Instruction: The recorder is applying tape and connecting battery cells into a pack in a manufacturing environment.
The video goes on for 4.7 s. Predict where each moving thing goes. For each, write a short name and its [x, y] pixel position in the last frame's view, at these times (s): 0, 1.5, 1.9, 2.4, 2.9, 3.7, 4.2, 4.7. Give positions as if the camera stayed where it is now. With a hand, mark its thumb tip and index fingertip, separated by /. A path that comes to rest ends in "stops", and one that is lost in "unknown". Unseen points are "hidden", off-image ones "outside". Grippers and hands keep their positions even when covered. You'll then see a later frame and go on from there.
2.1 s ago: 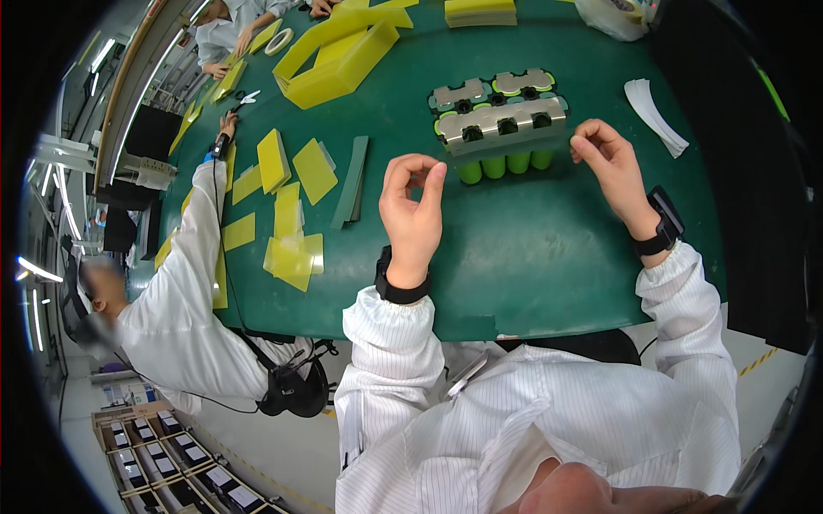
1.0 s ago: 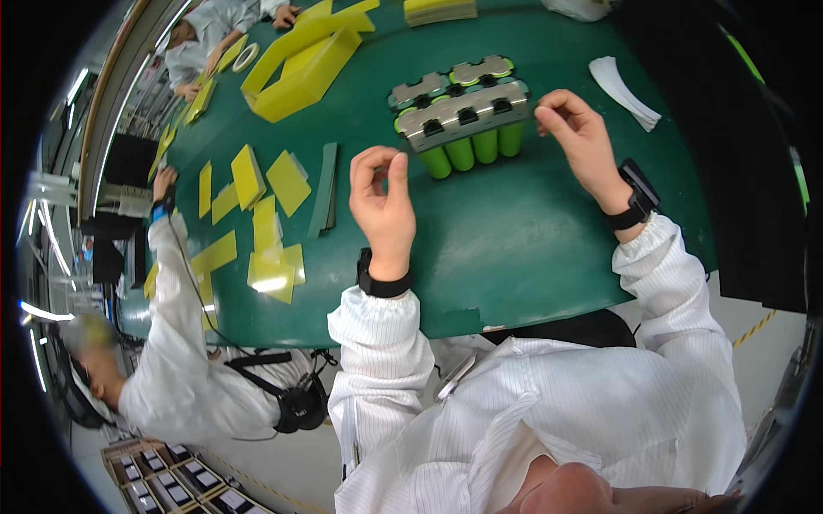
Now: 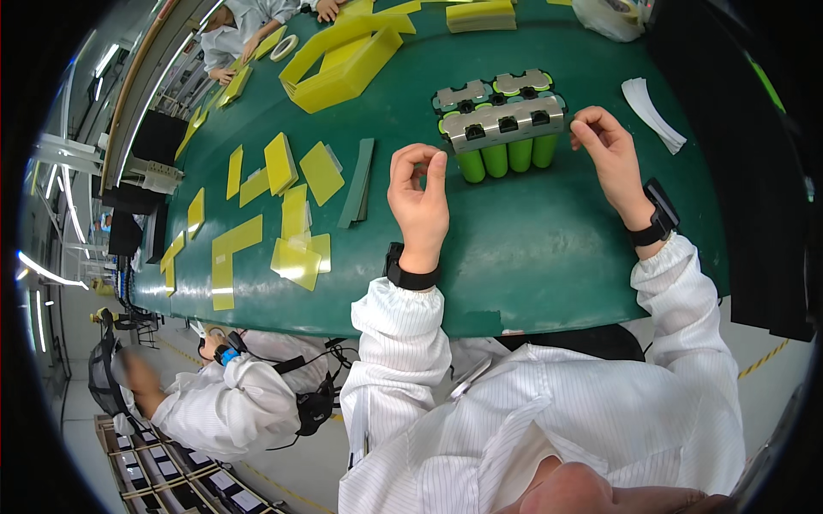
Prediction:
green battery cell pack with metal strips: [500, 125] [500, 125] [503, 122] [489, 124] [486, 123] [481, 130] [507, 125] [488, 127]
left hand: [441, 155]/[436, 153] [438, 143]/[441, 137] [424, 136]/[440, 110] [411, 135]/[425, 117] [404, 142]/[419, 117] [406, 149]/[416, 130] unknown
right hand: [574, 125]/[573, 128] [568, 117]/[564, 117] [561, 107]/[536, 85] [543, 115]/[521, 90] [532, 114]/[515, 89] [530, 92]/[503, 95] [533, 94]/[509, 96] [538, 99]/[511, 95]

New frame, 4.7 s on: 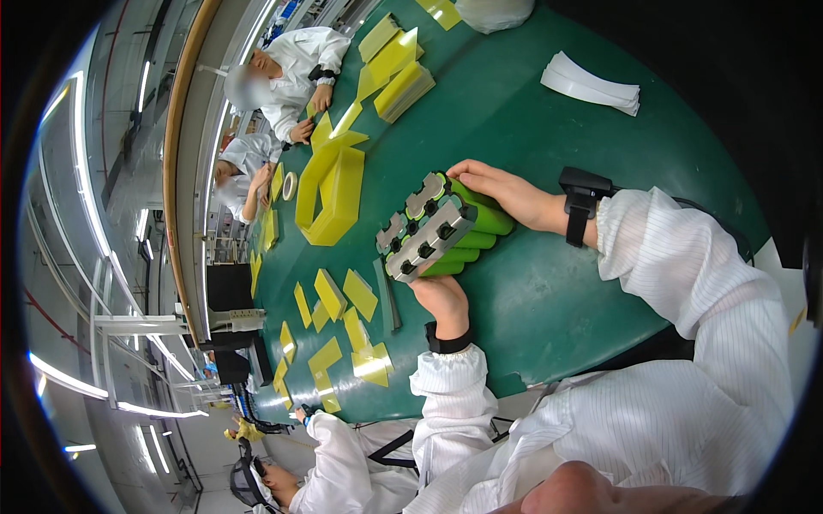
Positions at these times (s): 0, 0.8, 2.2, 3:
green battery cell pack with metal strips: [438, 227] [450, 220] [490, 178] [446, 232]
left hand: [399, 267]/[403, 242] [419, 266]/[427, 236] [431, 239]/[444, 216] [460, 274]/[390, 230]
right hand: [462, 177]/[444, 183] [490, 170]/[469, 160] [533, 120]/[513, 128] [478, 237]/[442, 153]

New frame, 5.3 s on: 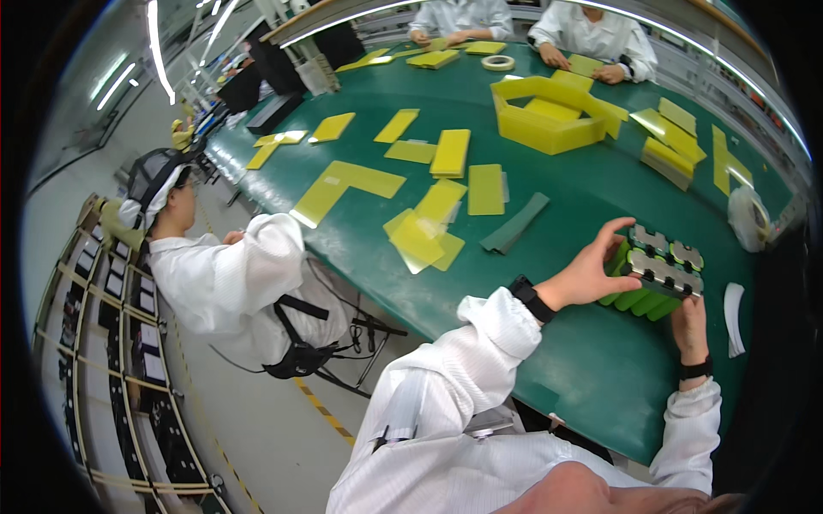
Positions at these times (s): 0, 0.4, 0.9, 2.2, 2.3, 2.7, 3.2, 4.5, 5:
green battery cell pack with metal strips: [656, 272] [648, 271] [644, 277] [639, 271] [634, 268] [631, 267] [623, 264] [627, 276] [605, 291]
left hand: [633, 290]/[628, 219] [634, 286]/[628, 222] [609, 264]/[607, 236] [579, 256]/[603, 247] [574, 252]/[597, 238] [578, 252]/[596, 240] [579, 247]/[595, 245] [601, 304]/[609, 274] [565, 319]/[584, 282]
right hand: [685, 303]/[681, 268] [684, 298]/[682, 258] [688, 289]/[671, 266] [688, 291]/[673, 259] [683, 289]/[670, 257] [680, 285]/[668, 252] [670, 279]/[658, 255] [624, 324]/[658, 283] [626, 342]/[669, 307]

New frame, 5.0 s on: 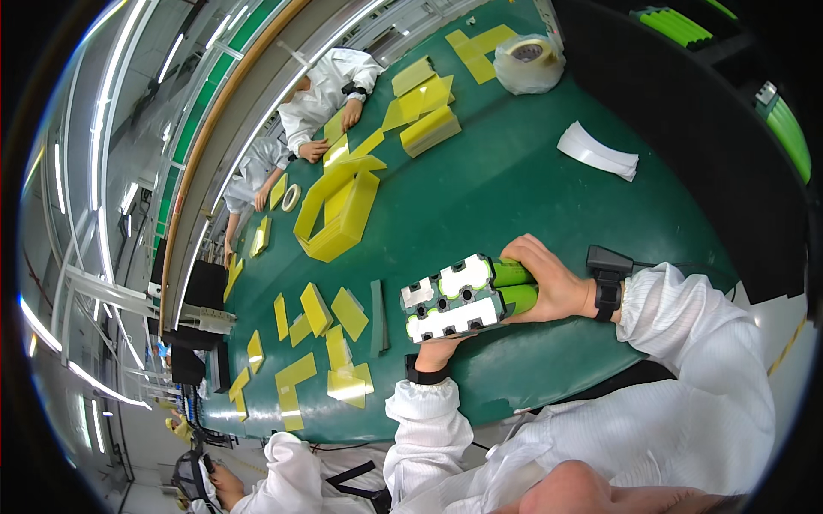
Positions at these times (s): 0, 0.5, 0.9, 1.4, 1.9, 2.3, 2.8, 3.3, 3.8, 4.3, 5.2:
green battery cell pack with metal strips: [463, 297] [465, 281] [473, 273] [477, 271] [465, 271] [460, 271] [458, 274] [461, 273] [464, 275] [472, 274] [501, 255]
left hand: [476, 331]/[457, 296] [470, 319]/[458, 287] [479, 307]/[461, 275] [488, 303]/[470, 279] [476, 304]/[449, 273] [470, 301]/[466, 286] [470, 305]/[463, 285] [474, 307]/[452, 275] [480, 311]/[458, 281] [488, 313]/[471, 281] [505, 303]/[462, 255]
right hand: [505, 319]/[504, 260] [502, 315]/[502, 250] [505, 305]/[498, 244] [509, 300]/[499, 242] [502, 300]/[487, 242] [500, 302]/[484, 247] [500, 307]/[476, 240] [502, 306]/[484, 246] [505, 308]/[485, 248] [511, 303]/[494, 240] [529, 290]/[515, 256]

